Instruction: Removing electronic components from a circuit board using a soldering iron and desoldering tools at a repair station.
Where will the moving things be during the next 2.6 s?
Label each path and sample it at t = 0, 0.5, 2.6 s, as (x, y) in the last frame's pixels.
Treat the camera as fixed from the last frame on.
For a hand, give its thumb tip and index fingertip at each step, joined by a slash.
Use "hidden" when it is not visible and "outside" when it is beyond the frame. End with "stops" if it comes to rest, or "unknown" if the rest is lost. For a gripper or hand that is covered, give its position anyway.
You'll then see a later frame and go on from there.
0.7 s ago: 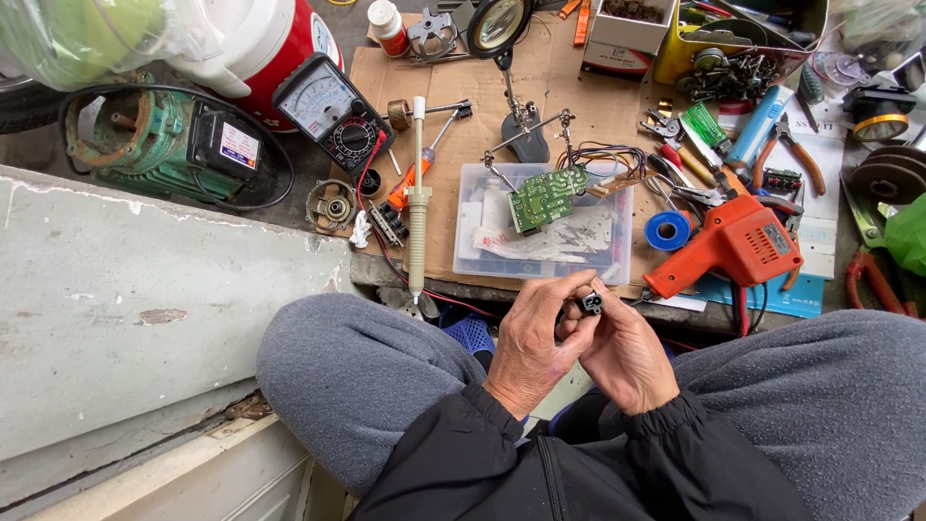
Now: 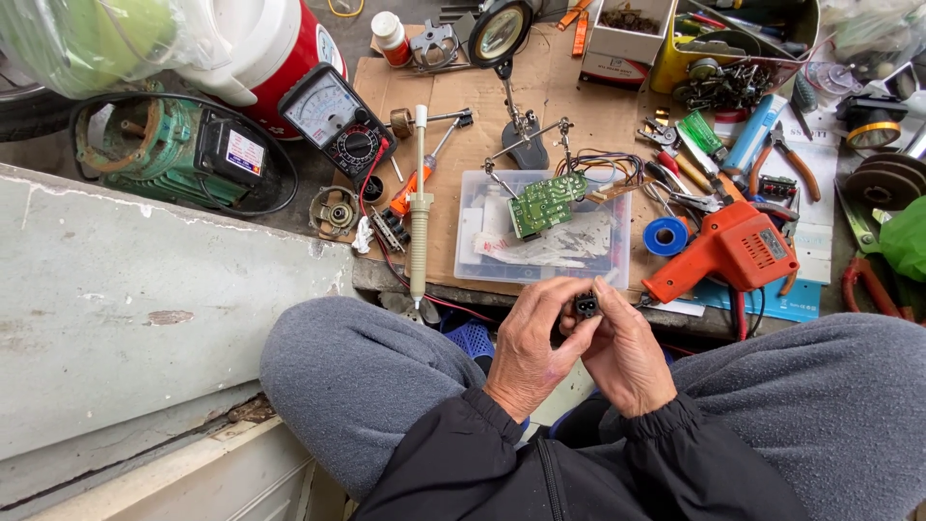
small black electronic component: (586, 305) (567, 285) outside
left hand: (598, 316)/(589, 282) (560, 292)/(561, 266) (556, 308)/(537, 285)
right hand: (601, 287)/(584, 289) (595, 291)/(584, 277) outside

